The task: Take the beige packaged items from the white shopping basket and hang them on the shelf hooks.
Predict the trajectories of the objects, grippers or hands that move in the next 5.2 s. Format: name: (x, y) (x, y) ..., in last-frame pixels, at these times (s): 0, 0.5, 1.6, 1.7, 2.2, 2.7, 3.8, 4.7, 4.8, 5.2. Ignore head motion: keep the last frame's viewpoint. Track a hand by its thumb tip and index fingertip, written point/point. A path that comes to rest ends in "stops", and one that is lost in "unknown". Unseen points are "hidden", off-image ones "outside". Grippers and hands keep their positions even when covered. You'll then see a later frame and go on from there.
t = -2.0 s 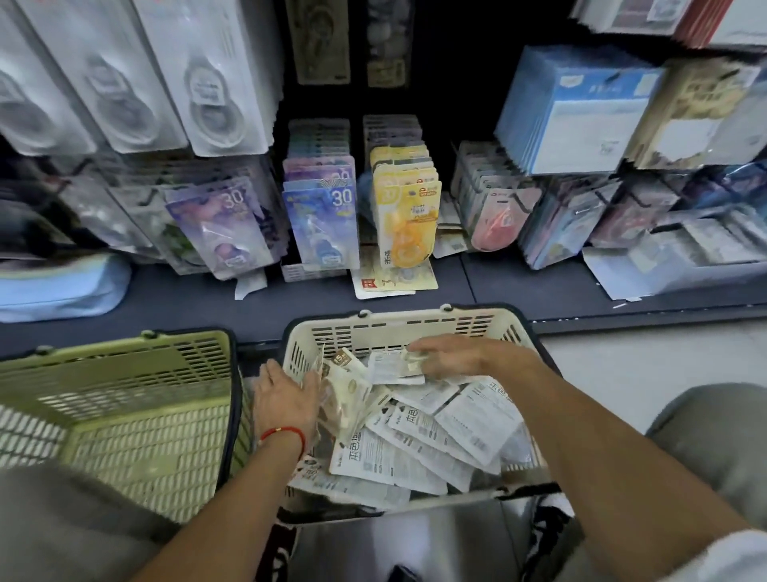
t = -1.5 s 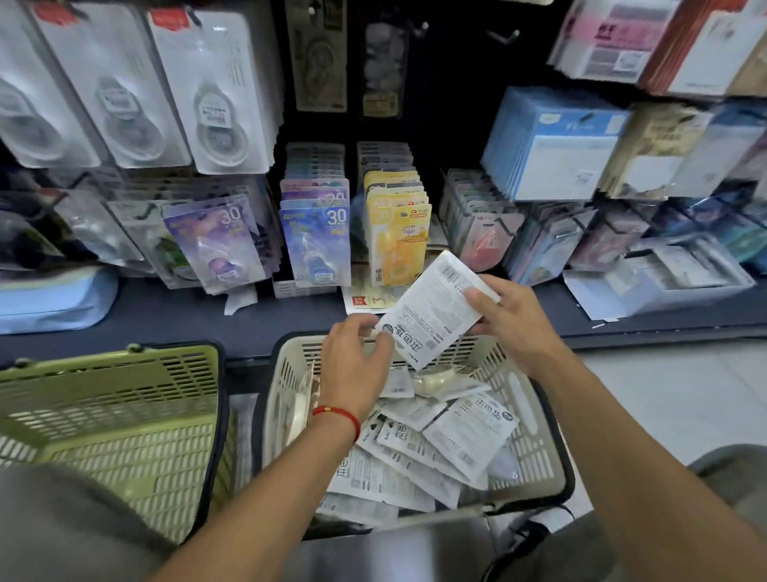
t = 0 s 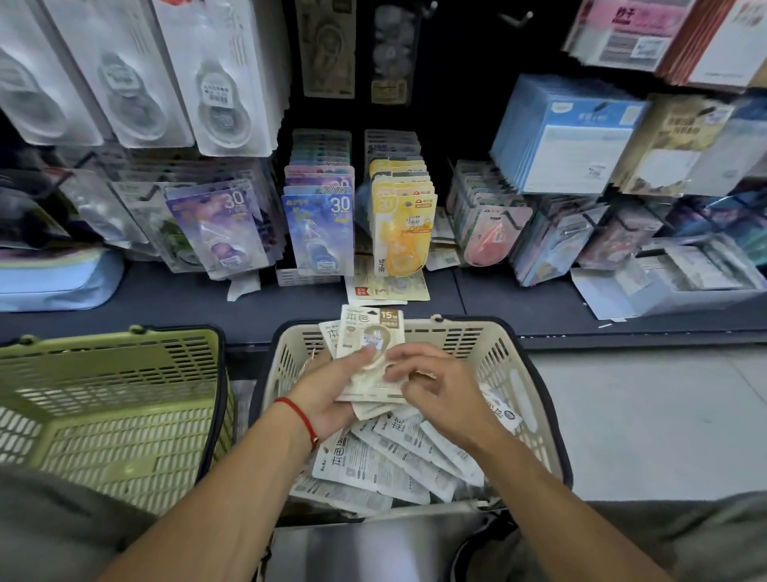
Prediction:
beige correction tape pack: (339, 348) (307, 341) (128, 52) (113, 46) (138, 75) (178, 87) (237, 126) (331, 86) (332, 80) (326, 64)
beige correction tape pack: (372, 353) (342, 358) (201, 84) (191, 77) (217, 105) (262, 131) (308, 41) hidden hidden hidden
beige correction tape pack: (447, 372) (453, 363) (326, 76) (323, 75) (325, 53) outside hidden hidden hidden hidden
left hand: (375, 344)/(383, 346) (349, 365)/(328, 337) (202, 88)/(130, 37) (187, 75)/(118, 33) (213, 113)/(135, 61) (244, 123)/(178, 69) (239, 138)/(193, 94) (282, 146)/(264, 101) (260, 161)/(244, 92) (237, 200)/(236, 125)
right hand: (407, 382)/(385, 376) (491, 348)/(478, 346) (344, 83)/(353, 88) (337, 77)/(349, 86) (346, 66)/(367, 89) (270, 126)/(285, 148) (329, 78)/(319, 93) (324, 66)/(327, 66) (324, 65)/(332, 62) (343, 97)/(358, 97)

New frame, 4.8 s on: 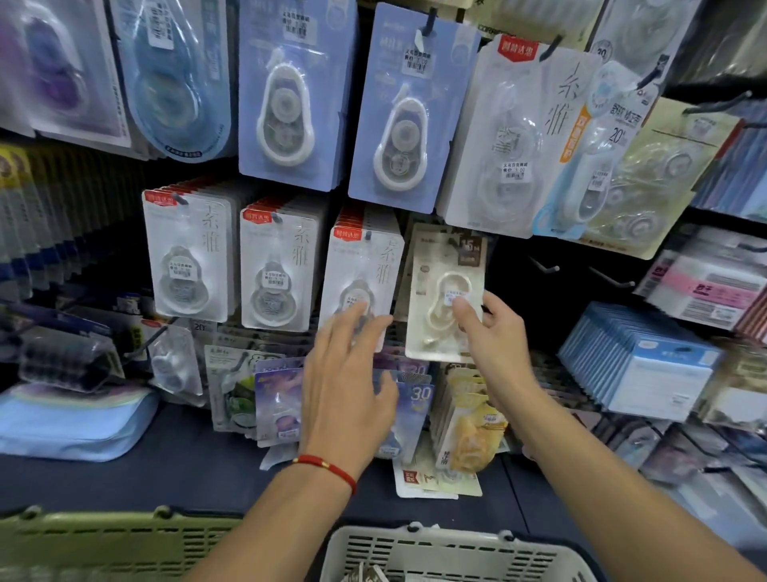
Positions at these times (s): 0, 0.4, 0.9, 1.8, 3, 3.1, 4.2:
beige correction tape pack: (446, 296) (425, 270) stops
beige correction tape pack: hidden hidden outside (420, 544) (399, 570) (386, 576) (401, 402)
beige correction tape pack: hidden hidden outside outside (438, 561) (421, 567) (445, 413)
beige correction tape pack: hidden hidden outside outside outside outside (544, 445)
left hand: (388, 371)/(389, 312) (350, 401)/(368, 332) outside (402, 513)/(401, 506) (431, 550)/(407, 510) (418, 554)/(392, 509) (449, 404)/(429, 369)
right hand: (454, 294)/(453, 286) (445, 304)/(453, 301) outside outside (499, 570)/outside outside (520, 426)/(511, 422)

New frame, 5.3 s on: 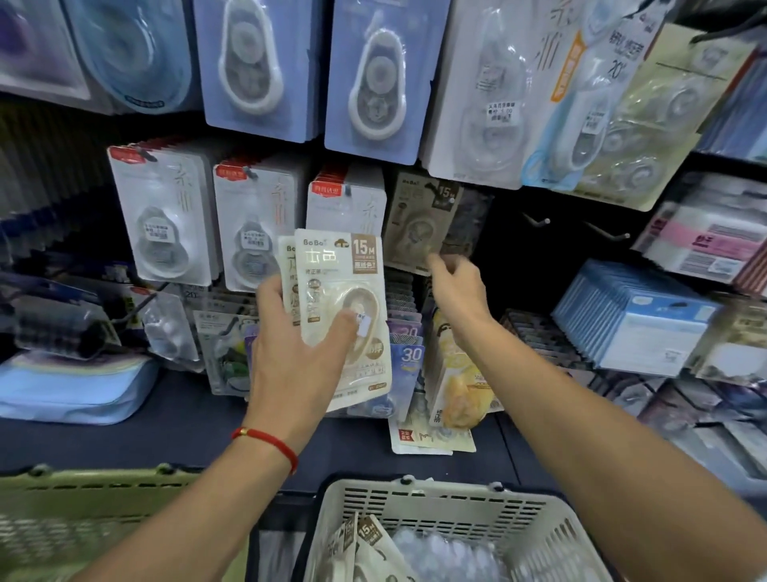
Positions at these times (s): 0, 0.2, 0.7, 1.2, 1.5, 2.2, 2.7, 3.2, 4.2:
beige correction tape pack: (291, 288) (317, 297) (343, 330) (345, 318) (370, 316) (440, 270) (431, 236) (415, 214) (421, 240)
beige correction tape pack: (344, 317) (372, 318) (447, 272) (424, 235) (421, 220) hidden hidden hidden hidden
left hand: (351, 310)/(314, 279) (378, 313)/(336, 279) (353, 302)/(324, 285) (347, 316)/(316, 282) (373, 319)/(346, 269) (416, 332)/(411, 295) (335, 353)/(350, 277) (331, 354)/(351, 273) outside/(425, 579)
right hand: (431, 249)/(430, 260) (396, 306)/(385, 308) (460, 268)/(464, 259) (431, 238)/(444, 242) (419, 272)/(398, 280) (463, 247)/(455, 248) (438, 265)/(451, 234) (412, 286)/(395, 238) outside

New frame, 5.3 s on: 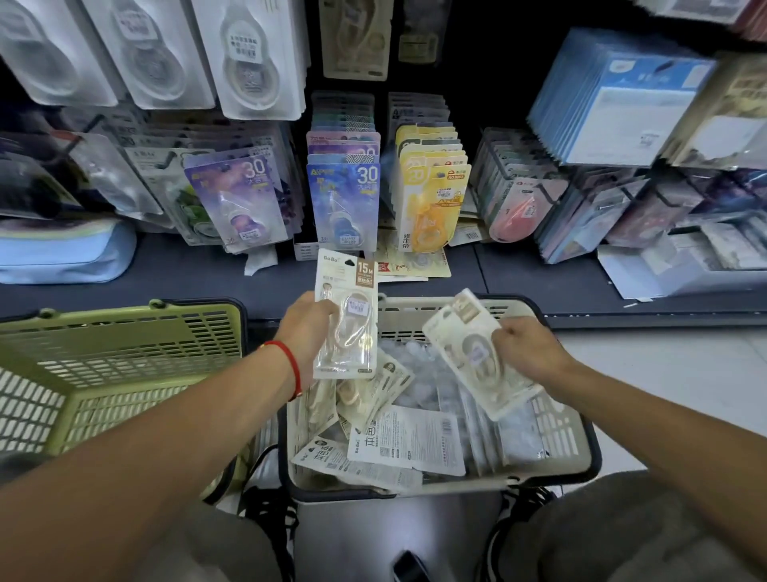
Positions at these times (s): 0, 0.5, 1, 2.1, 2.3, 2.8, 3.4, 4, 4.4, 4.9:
beige correction tape pack: (346, 314) (319, 282) (243, 270) outside outside outside (188, 26) (257, 12) outside outside
beige correction tape pack: (482, 354) (356, 297) (284, 289) (206, 45) (197, 43) (256, 64) (364, 20) outside hidden hidden
beige correction tape pack: (378, 386) (378, 386) (391, 346) outside (354, 14) outside hidden hidden hidden hidden
left hand: (333, 310)/(342, 299) (364, 312)/(343, 283) (298, 292)/(271, 270) (224, 54)/(150, 13) (224, 62)/(152, 24) (277, 83)/(207, 36) (261, 90)/(220, 52) (316, 106)/(277, 41) (312, 139)/(291, 53) (276, 160)/(265, 57)
right hand: (501, 336)/(494, 353) (409, 317)/(405, 322) (423, 356)/(408, 340) outside/(386, 24) outside/(380, 33) (350, 37)/(356, 37) outside/(380, 9) (335, 80)/(337, 64) (384, 7)/(382, 12) (366, 104)/(349, 37)

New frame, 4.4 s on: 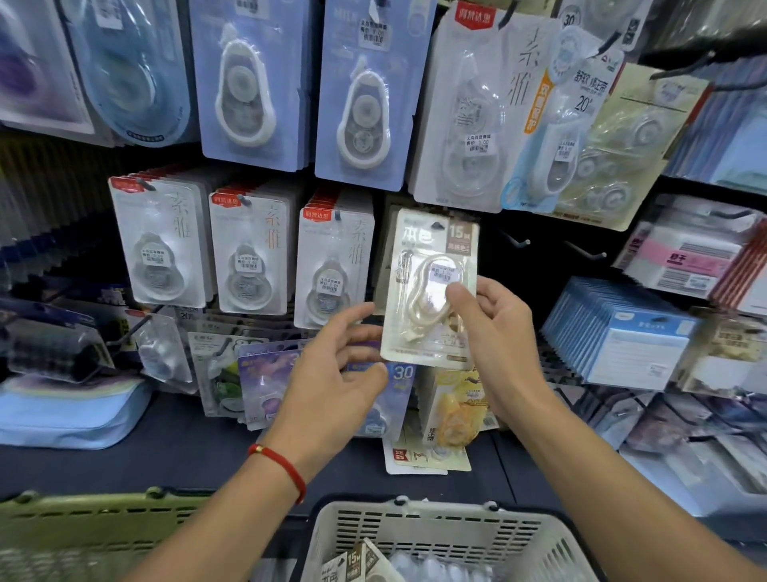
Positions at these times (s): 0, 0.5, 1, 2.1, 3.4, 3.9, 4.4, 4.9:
beige correction tape pack: (431, 289) (413, 261) (411, 250) (419, 280) stops
beige correction tape pack: outside outside outside outside outside outside (302, 532) (320, 450)
beige correction tape pack: outside outside outside outside outside outside (327, 551) (352, 463)
beige correction tape pack: outside outside outside outside outside outside (362, 559) (397, 503)
beige correction tape pack: outside outside outside outside outside outside outside (492, 514)
left hand: (379, 368)/(376, 306) (337, 372)/(346, 295) (322, 386)/(338, 322) outside outside/(373, 564) outside/(369, 557) (364, 551)/(327, 527) (397, 492)/(349, 454)
right hand: (451, 282)/(445, 279) (416, 326)/(408, 279) (414, 324)/(406, 282) outside outside (480, 575)/outside outside (513, 502)/(493, 506)

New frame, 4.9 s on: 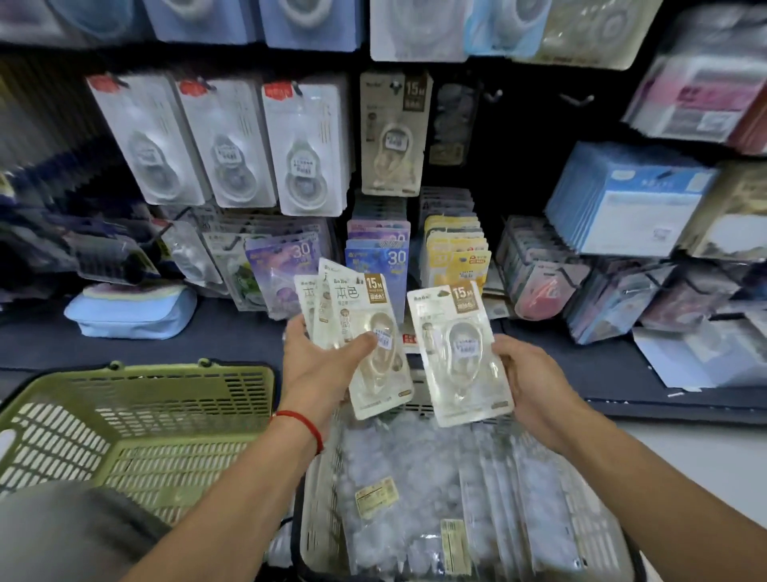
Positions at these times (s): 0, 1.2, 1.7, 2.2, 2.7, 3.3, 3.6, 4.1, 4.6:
beige correction tape pack: (308, 306) (248, 136) (225, 142) (269, 151) (302, 191) (278, 167) (386, 165) (397, 152) (395, 150)
beige correction tape pack: (328, 310) (250, 108) (269, 134) (306, 128) (383, 112) (381, 109) hidden hidden hidden
beige correction tape pack: (369, 340) (334, 186) (398, 145) (388, 106) hidden hidden hidden hidden hidden
beige correction tape pack: (460, 353) (382, 103) hidden hidden hidden hidden hidden hidden hidden
left hand: (374, 336)/(335, 310) (343, 187)/(287, 152) (311, 174)/(263, 149) (350, 179)/(296, 155) (309, 189)/(281, 166) (297, 183)/(244, 145) (375, 201)/(343, 148) (384, 203)/(360, 146) (363, 211)/(349, 166)
right hand: (488, 349)/(468, 351) (352, 183)/(354, 190) (412, 150)/(421, 147) (378, 160)/(373, 171) (422, 132)/(421, 138) (402, 142)/(439, 129) (389, 150)/(394, 133) (399, 125)/(416, 95) (401, 167)/(425, 120)

